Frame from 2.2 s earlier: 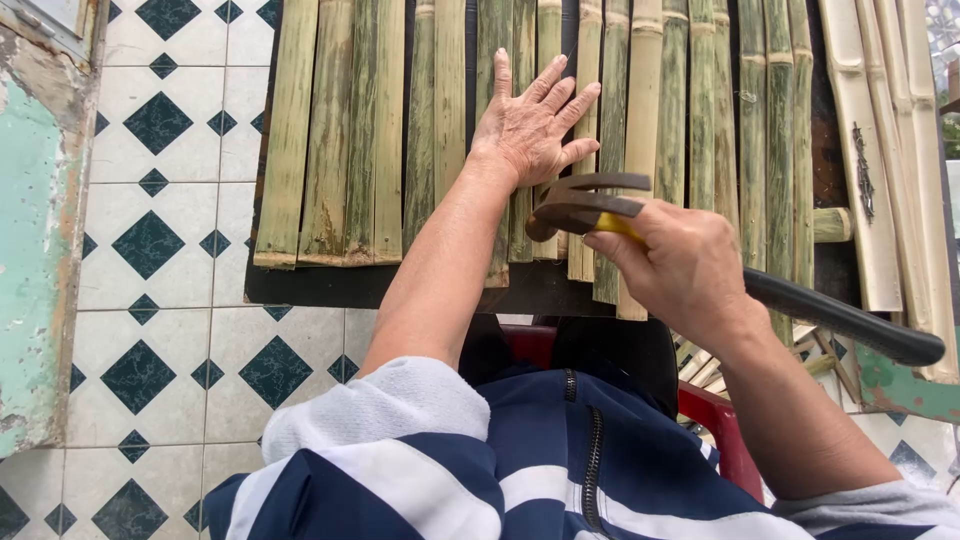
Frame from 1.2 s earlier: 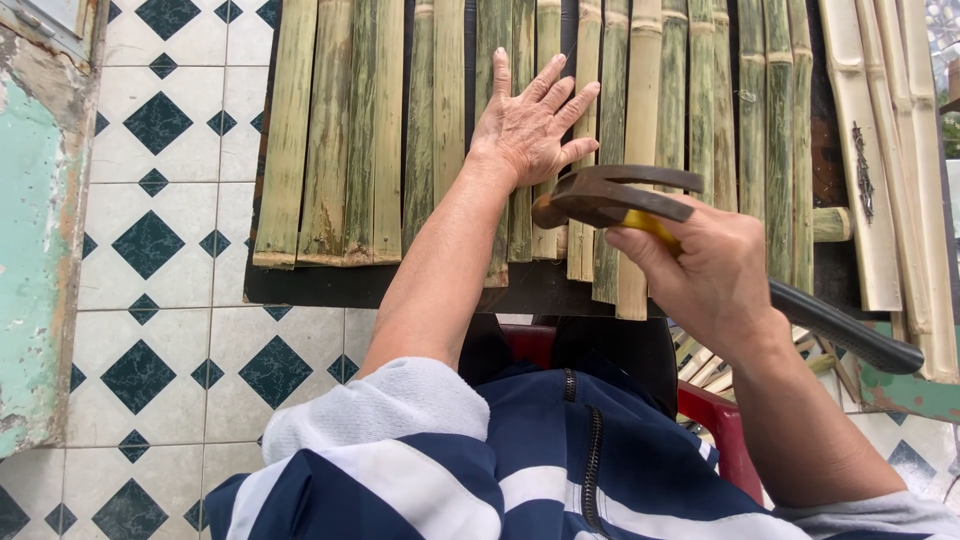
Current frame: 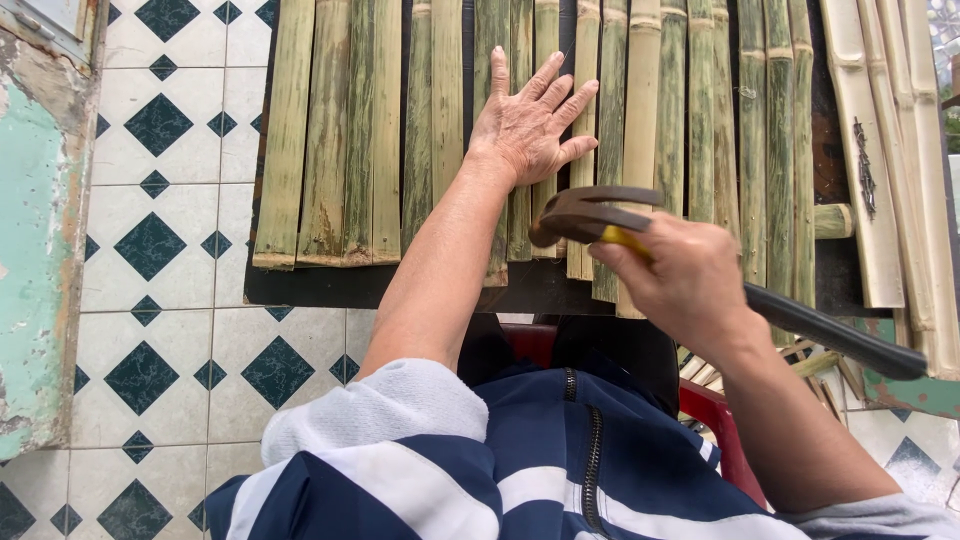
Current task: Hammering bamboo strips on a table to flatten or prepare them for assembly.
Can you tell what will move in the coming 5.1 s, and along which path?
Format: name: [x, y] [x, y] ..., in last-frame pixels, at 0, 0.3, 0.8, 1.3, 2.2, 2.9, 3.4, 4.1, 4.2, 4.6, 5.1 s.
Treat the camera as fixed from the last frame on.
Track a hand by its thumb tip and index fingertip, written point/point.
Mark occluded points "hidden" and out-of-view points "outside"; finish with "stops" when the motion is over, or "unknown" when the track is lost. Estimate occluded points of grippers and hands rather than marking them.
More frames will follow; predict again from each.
claw hammer with yellow and black handle: [720, 285] [720, 289] [726, 269] [710, 252] [484, 205] [391, 253] [386, 259] [392, 249] [399, 255] [392, 248] [390, 240]
left hand: [597, 141]/[598, 81] [597, 141]/[596, 81] [598, 141]/[597, 81] [597, 131]/[599, 63] [539, 165]/[538, 133] [521, 256]/[489, 247] [533, 259]/[499, 244] [543, 253]/[513, 231] [545, 254]/[527, 235] [530, 239]/[509, 227] [522, 244]/[506, 234]
right hand: [600, 246]/[613, 241] [591, 248]/[598, 224] [613, 233]/[626, 217] [625, 221]/[627, 200] [570, 126]/[567, 91] [507, 157]/[507, 92] stops

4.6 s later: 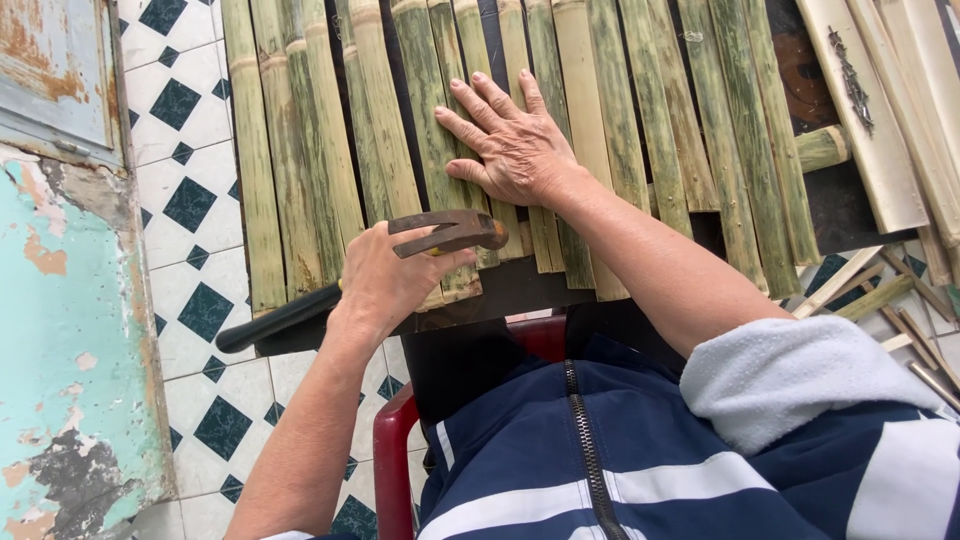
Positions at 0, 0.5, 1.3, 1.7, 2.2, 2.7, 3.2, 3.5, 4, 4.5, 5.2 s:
claw hammer with yellow and black handle: [346, 287] [345, 279] [345, 269] [342, 281] [380, 326] [356, 307] [348, 280] [342, 274] [358, 300] [359, 306] [377, 318]
left hand: [474, 248]/[459, 239] [473, 253]/[458, 246] [464, 238]/[437, 259] [458, 237]/[435, 272] [476, 267]/[461, 269] [478, 241]/[453, 241] [462, 238]/[443, 273] [458, 235]/[437, 256] [459, 244]/[446, 272] [460, 233]/[441, 265] [471, 242]/[449, 273]

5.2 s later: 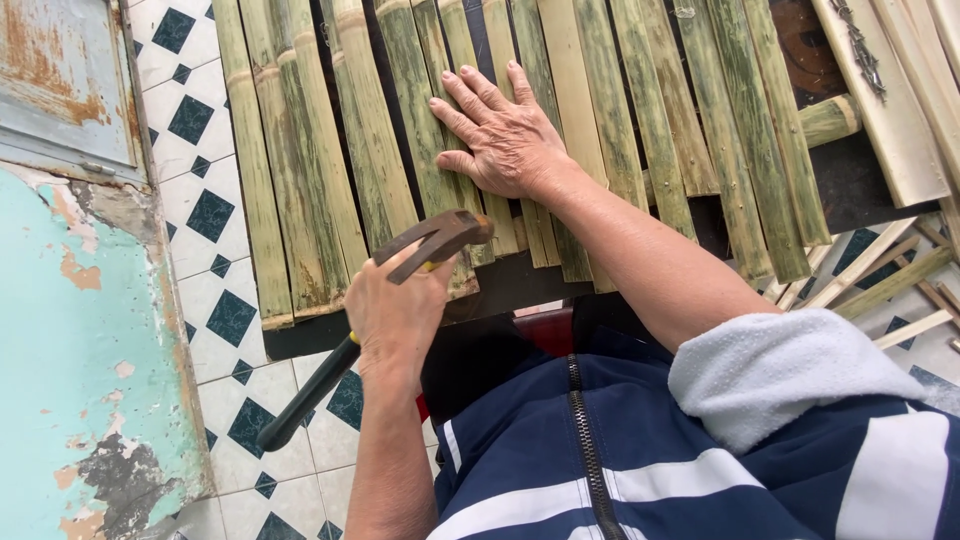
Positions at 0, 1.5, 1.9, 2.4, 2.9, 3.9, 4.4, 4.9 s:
left hand: [458, 241]/[440, 273] [461, 259]/[448, 256] [459, 247]/[450, 256] [461, 257]/[449, 248] [463, 246]/[454, 253] [466, 257]/[445, 279] [461, 258]/[450, 276] [445, 248]/[436, 261]
right hand: [436, 159]/[432, 96] [427, 174]/[412, 112] [428, 180]/[409, 125] [430, 178]/[410, 125] [431, 178]/[411, 125] [447, 150]/[464, 144] [453, 154]/[472, 156] [453, 152]/[474, 157]

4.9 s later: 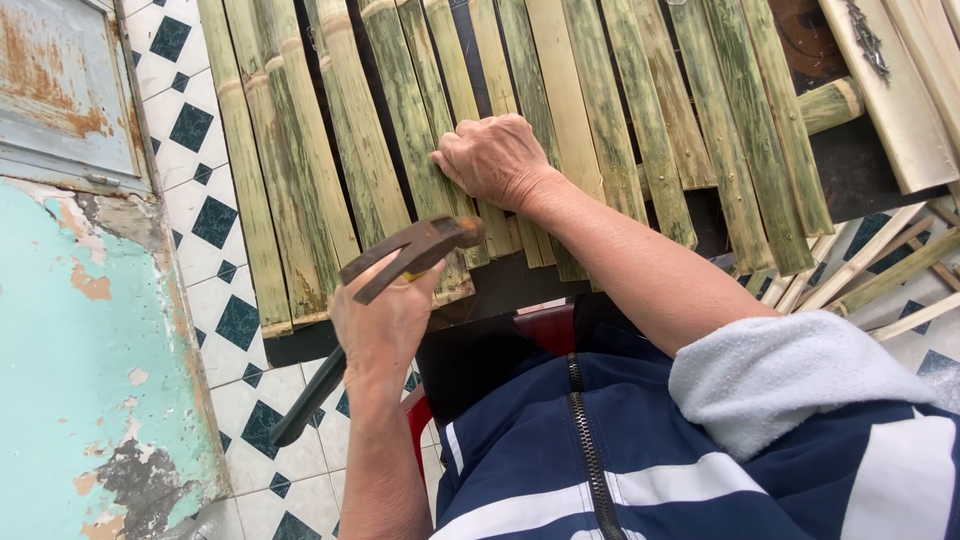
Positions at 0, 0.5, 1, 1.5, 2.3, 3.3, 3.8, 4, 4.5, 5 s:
left hand: [433, 254]/[425, 268] [452, 264]/[438, 283] [452, 260]/[440, 287] [446, 261]/[433, 274] [437, 254]/[429, 278] [454, 270]/[432, 289] [443, 268]/[431, 294] [434, 267]/[426, 291] [448, 269]/[436, 288] [439, 269]/[434, 291]
right hand: [441, 155]/[464, 159] [442, 153]/[464, 157] [442, 153]/[464, 158] [442, 154]/[465, 158] [443, 154]/[465, 158] [444, 154]/[466, 158] [436, 154]/[457, 152] [433, 155]/[452, 142] stops

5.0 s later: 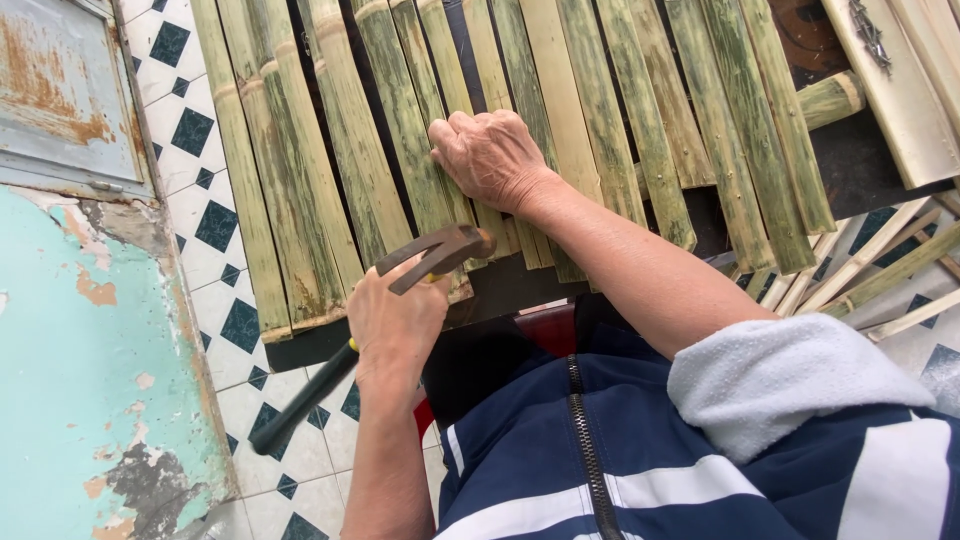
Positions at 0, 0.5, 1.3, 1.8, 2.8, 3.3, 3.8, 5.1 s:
left hand: [435, 272]/[431, 294] [435, 271]/[426, 293] [431, 271]/[440, 275] [430, 274]/[440, 262] [438, 272]/[448, 269] [438, 275]/[441, 271] [440, 246]/[425, 253] [426, 276]/[438, 287]
right hand: [435, 150]/[446, 142] [436, 149]/[449, 144] [417, 188]/[400, 142] [416, 188]/[396, 136] stops

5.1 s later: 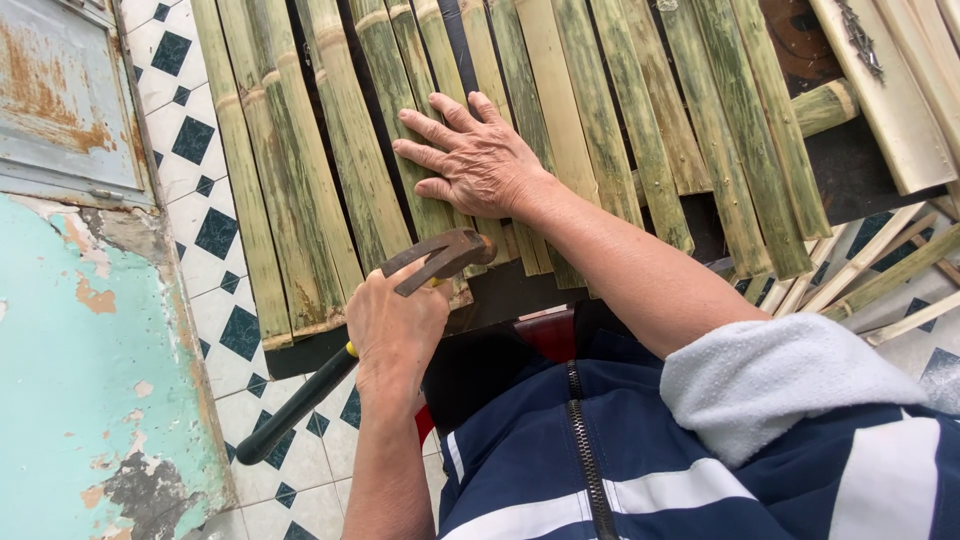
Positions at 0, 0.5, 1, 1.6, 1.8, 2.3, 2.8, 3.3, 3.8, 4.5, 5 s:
claw hammer with yellow and black handle: [358, 342] [366, 341] [332, 299] [388, 232] [476, 217] [630, 265] [635, 260] [646, 266] [635, 258] [633, 247] [656, 254]
left hand: [425, 282]/[438, 293] [439, 281]/[442, 281] [375, 238]/[363, 285] [309, 238]/[337, 148] [427, 260]/[425, 176] [503, 156]/[490, 86] [508, 157]/[491, 89] [508, 152]/[484, 83] [511, 154]/[489, 84] [512, 150]/[483, 82] [468, 128]/[464, 68]
right hand: [416, 190]/[397, 142] [418, 189]/[397, 141] [413, 169]/[407, 112] [386, 261]/[330, 162] [443, 235]/[406, 172] [517, 249]/[532, 222] [489, 263]/[501, 226] [491, 266]/[504, 232] [485, 260]/[494, 228] [493, 247]/[497, 219] [506, 258]/[510, 230]

